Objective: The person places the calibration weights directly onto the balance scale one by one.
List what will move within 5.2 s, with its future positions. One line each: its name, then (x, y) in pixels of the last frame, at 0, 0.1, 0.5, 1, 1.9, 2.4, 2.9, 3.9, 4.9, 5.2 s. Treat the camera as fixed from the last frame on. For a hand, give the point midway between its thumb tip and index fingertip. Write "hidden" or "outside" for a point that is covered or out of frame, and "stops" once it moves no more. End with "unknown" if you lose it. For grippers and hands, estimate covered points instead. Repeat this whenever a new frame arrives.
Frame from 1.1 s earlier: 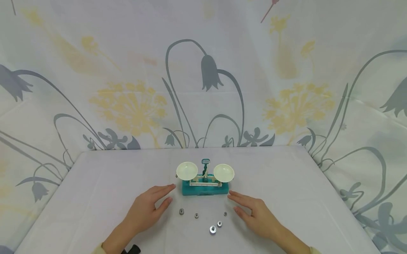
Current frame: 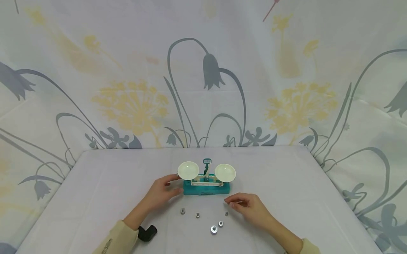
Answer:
tiny silver calibration weight: (226, 214) (226, 214) (226, 214) (226, 214) (227, 214) (225, 215) (225, 216) (225, 212) (228, 198) (229, 193)
right hand: (229, 202) (229, 203) (228, 206) (227, 212) (227, 215) (226, 215) (226, 215) (227, 211) (230, 197) (230, 192)

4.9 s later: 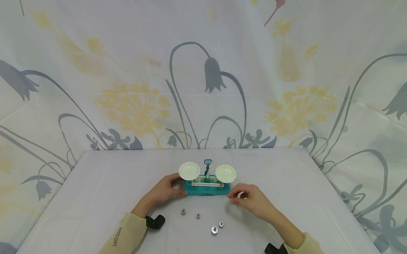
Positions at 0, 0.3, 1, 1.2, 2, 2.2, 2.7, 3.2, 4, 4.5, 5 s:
tiny silver calibration weight: (229, 198) (230, 194) (231, 183) (232, 180) (228, 172) (227, 170) (226, 170) (224, 170) (220, 173) stops
right hand: (230, 198) (231, 193) (233, 183) (234, 180) (230, 172) (229, 171) (227, 170) (225, 171) (222, 173) stops

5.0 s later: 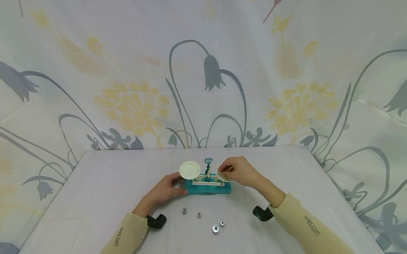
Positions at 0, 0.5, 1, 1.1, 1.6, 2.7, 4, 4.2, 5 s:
right hand: (222, 173) (223, 171) (224, 171) (225, 171) (227, 176) (228, 193) (225, 213) (224, 216) (225, 222)

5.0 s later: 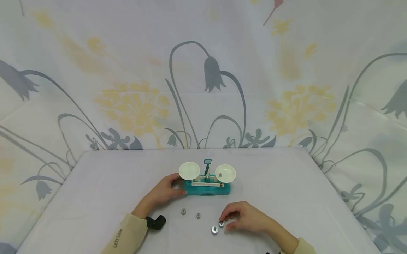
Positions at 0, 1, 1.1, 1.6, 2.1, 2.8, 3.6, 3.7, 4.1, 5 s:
medium silver calibration weight: (221, 224) (221, 224) (221, 224) (221, 224) (221, 224) (221, 224) (223, 221) (224, 220) (225, 219) (228, 208)
right hand: (224, 223) (222, 225) (222, 225) (222, 225) (221, 225) (221, 224) (223, 221) (223, 220) (225, 219) (229, 208)

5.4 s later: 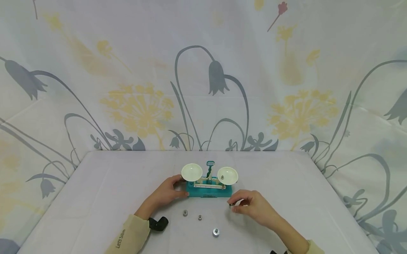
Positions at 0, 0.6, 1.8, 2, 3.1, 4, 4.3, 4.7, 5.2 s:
medium silver calibration weight: (231, 205) (231, 195) (232, 182) (232, 181) (228, 175) (226, 173) stops
right hand: (231, 205) (232, 195) (233, 182) (233, 181) (229, 175) (227, 173) stops

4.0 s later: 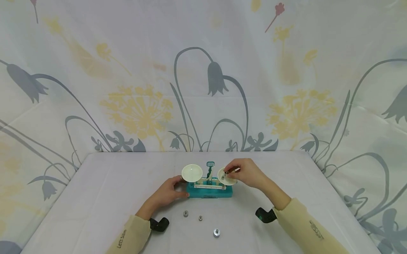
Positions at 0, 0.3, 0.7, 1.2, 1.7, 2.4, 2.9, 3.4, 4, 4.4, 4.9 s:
right hand: (227, 174) (227, 175) (226, 175) (227, 173) (227, 176) (225, 189) (217, 200) (217, 212) (218, 226) (217, 231) (218, 232)

